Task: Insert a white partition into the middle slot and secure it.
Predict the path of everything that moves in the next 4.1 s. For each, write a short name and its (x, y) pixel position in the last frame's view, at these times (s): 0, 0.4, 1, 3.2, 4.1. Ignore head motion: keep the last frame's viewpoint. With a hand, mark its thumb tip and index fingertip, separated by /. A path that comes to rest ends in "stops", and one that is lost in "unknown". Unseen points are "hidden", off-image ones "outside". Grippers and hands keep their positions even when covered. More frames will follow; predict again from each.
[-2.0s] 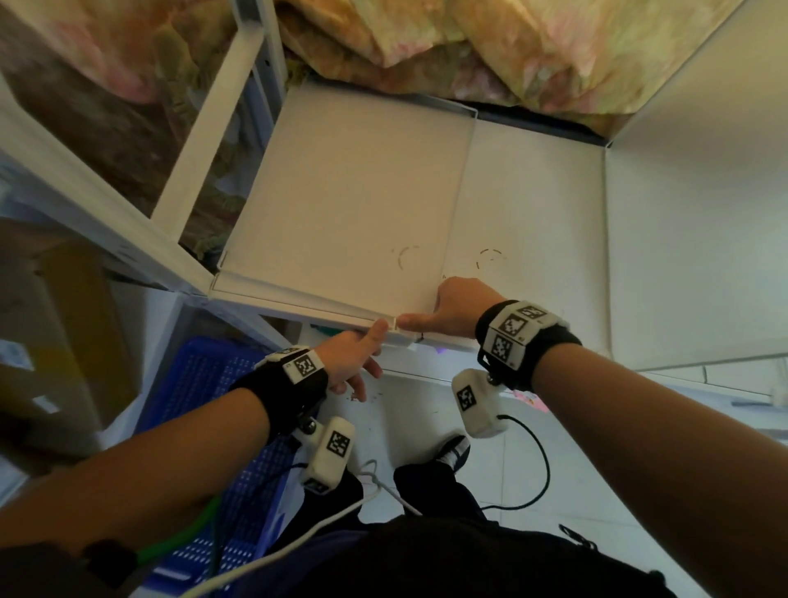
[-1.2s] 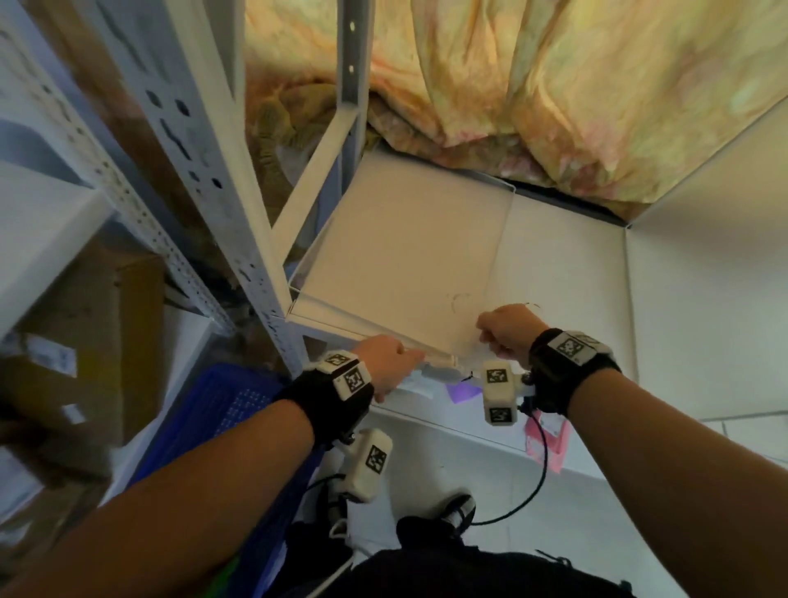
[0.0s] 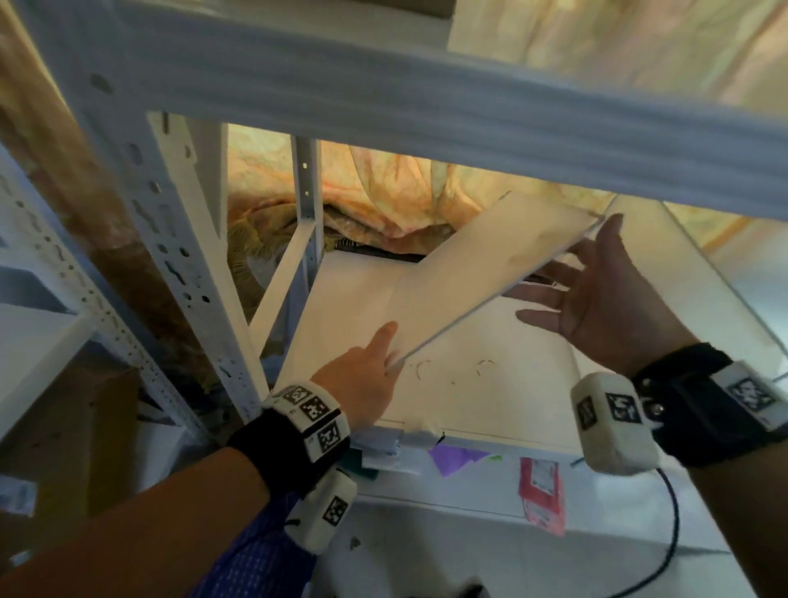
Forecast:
translucent white partition panel: (486, 265) (509, 276) (463, 269) (472, 269) (485, 277)
left hand: (400, 354)/(394, 319) (460, 414)/(447, 355) (427, 434)/(418, 395) (425, 434)/(424, 377) (432, 431)/(426, 370)
right hand: (598, 213)/(530, 237) (472, 366)/(469, 383) (449, 368)/(447, 388) (443, 399)/(440, 412) (460, 379)/(457, 406)

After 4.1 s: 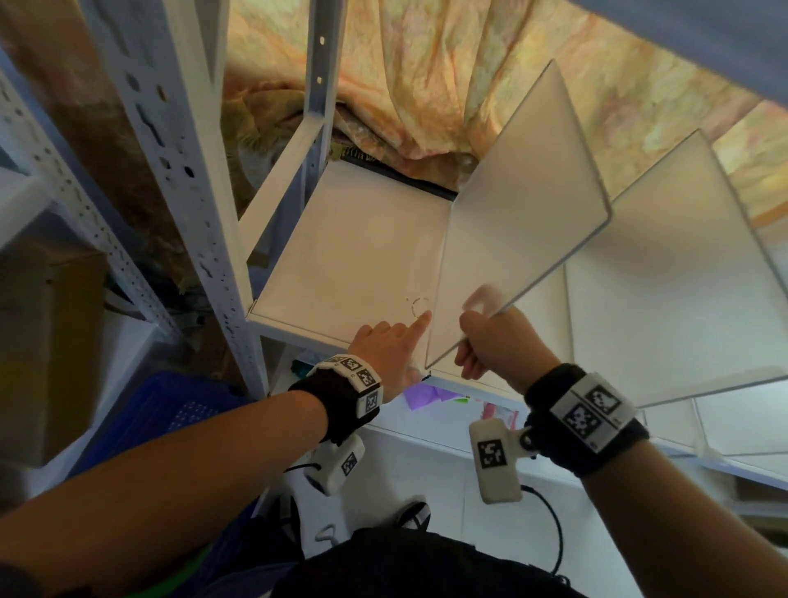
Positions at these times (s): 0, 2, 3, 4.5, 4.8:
translucent white partition panel: (517, 216) (481, 217) (524, 244) (506, 235) (510, 225)
left hand: (421, 369)/(427, 307) (417, 372)/(419, 315) (434, 372)/(431, 339) (422, 368)/(432, 334) (419, 372)/(432, 329)
right hand: (467, 322)/(459, 349) (429, 327)/(432, 336) (440, 385)/(460, 377) (440, 374)/(463, 371) (462, 380)/(466, 385)

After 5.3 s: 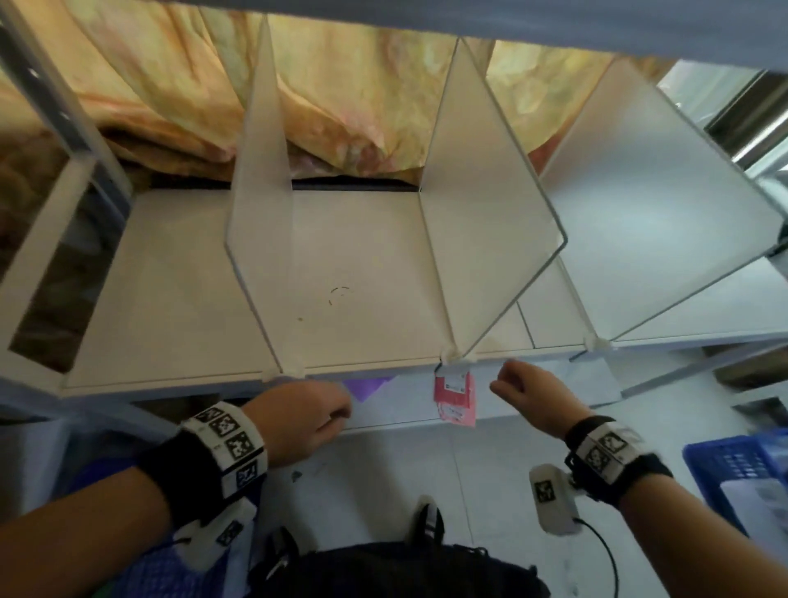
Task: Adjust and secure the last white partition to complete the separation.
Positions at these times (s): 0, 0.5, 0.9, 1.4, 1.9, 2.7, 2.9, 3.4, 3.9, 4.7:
translucent white partition panel: (486, 210) (486, 210) (481, 215) (471, 215) (464, 216) (457, 201) (459, 205) (466, 209) (462, 205) (471, 223)
left hand: (344, 416)/(344, 417) (452, 374)/(427, 330) (447, 371)/(428, 328) (441, 372)/(424, 333) (431, 371)/(422, 335) (437, 350)/(429, 331) (439, 354)/(431, 329) (432, 369)/(411, 330) (434, 364)/(411, 321) (463, 400)/(459, 407)
right hand: (489, 387)/(504, 394) (472, 357)/(490, 345) (457, 361)/(469, 350) (448, 357)/(463, 353) (446, 364)/(474, 350) (437, 339)/(439, 345) (436, 337)/(438, 343) (455, 360)/(478, 350) (444, 364)/(473, 356) (588, 419)/(604, 424)

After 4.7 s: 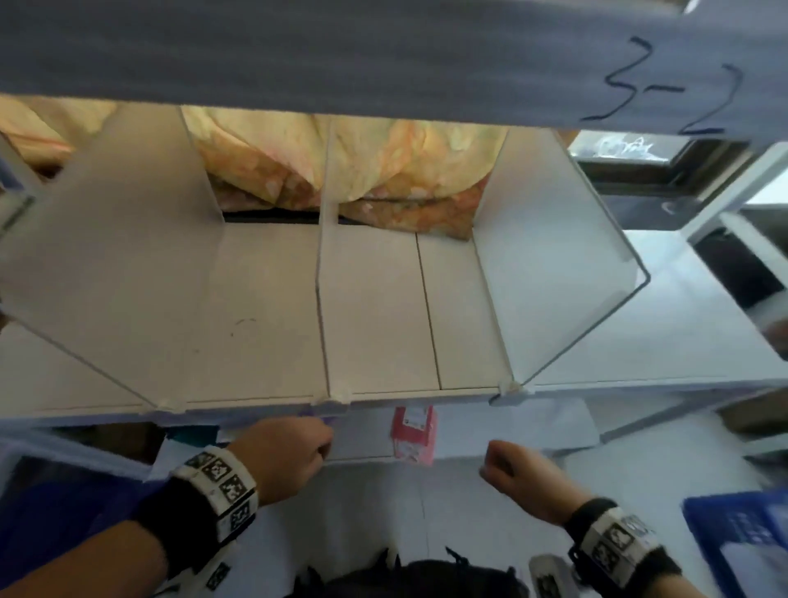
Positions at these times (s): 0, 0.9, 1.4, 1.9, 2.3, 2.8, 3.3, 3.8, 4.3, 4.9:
translucent white partition panel: (554, 253) (554, 253) (530, 254) (516, 248) (523, 252) (528, 252) (525, 243) (522, 236) (530, 238) (530, 238)
left hand: (323, 444)/(321, 452) (508, 399)/(480, 352) (510, 391)/(481, 349) (506, 388)/(479, 356) (484, 399)/(472, 368) (503, 390)/(477, 367) (503, 388)/(473, 370) (499, 387)/(473, 369) (357, 423)/(344, 435) (326, 398)/(308, 381)
right hand: (476, 469)/(494, 476) (523, 384)/(545, 377) (515, 385)/(529, 378) (502, 385)/(511, 381) (507, 385)/(520, 382) (506, 386)/(520, 383) (508, 386)/(522, 382) (510, 388)/(530, 381) (419, 413)/(439, 413) (335, 394)/(352, 386)

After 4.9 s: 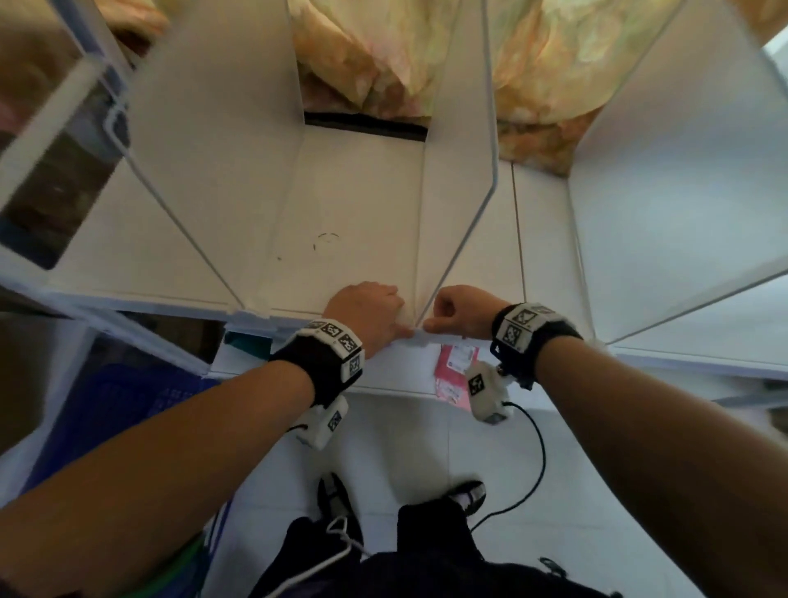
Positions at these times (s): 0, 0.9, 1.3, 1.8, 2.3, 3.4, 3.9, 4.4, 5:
translucent white partition panel: (215, 142) (215, 142) (215, 142) (215, 142) (215, 142) (215, 142) (249, 131) (249, 123) (243, 127)
translucent white partition panel: (683, 185) (683, 185) (683, 185) (714, 178) (704, 182) (475, 121) stops
left hand: (412, 328)/(393, 308) (393, 345)/(386, 321) (411, 343)/(401, 330) (590, 373)/(586, 316) (599, 345)/(582, 289) (290, 338)/(283, 338) (230, 328)/(214, 309) (248, 312)/(226, 288) (252, 310)/(236, 297)
right hand: (422, 326)/(442, 321) (411, 317)/(424, 326) (428, 340)/(446, 355) (618, 335)/(645, 363) (629, 368)/(621, 368) (301, 337)/(327, 349) (216, 295)/(241, 309) (238, 288)/(244, 302) (230, 290)/(242, 307)

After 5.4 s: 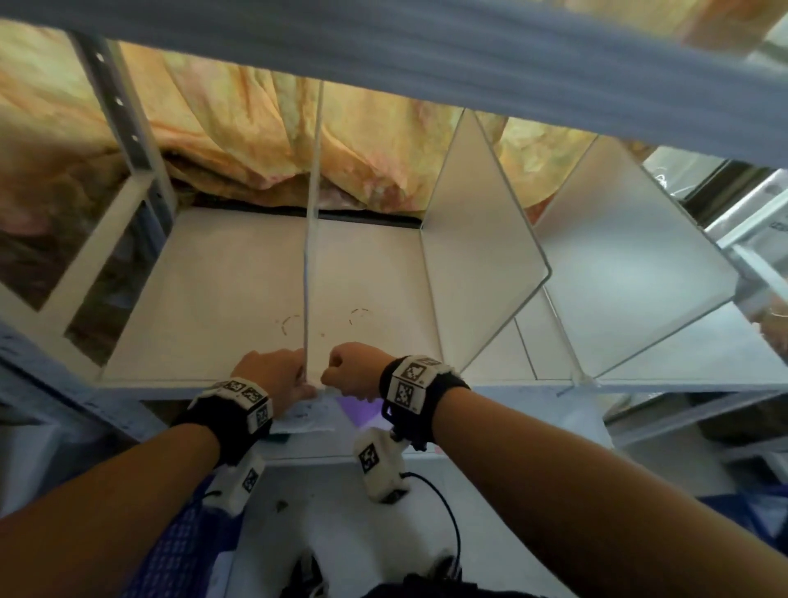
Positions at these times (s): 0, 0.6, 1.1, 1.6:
translucent white partition panel: (480, 240) (496, 249) (483, 262) (477, 239)
left hand: (319, 382)/(297, 378) (339, 405)/(320, 401) (435, 415)/(417, 388) (452, 385)/(441, 332)
right hand: (325, 373)/(340, 386) (465, 412)/(465, 421) (495, 394)/(499, 385) (455, 364)/(456, 370)

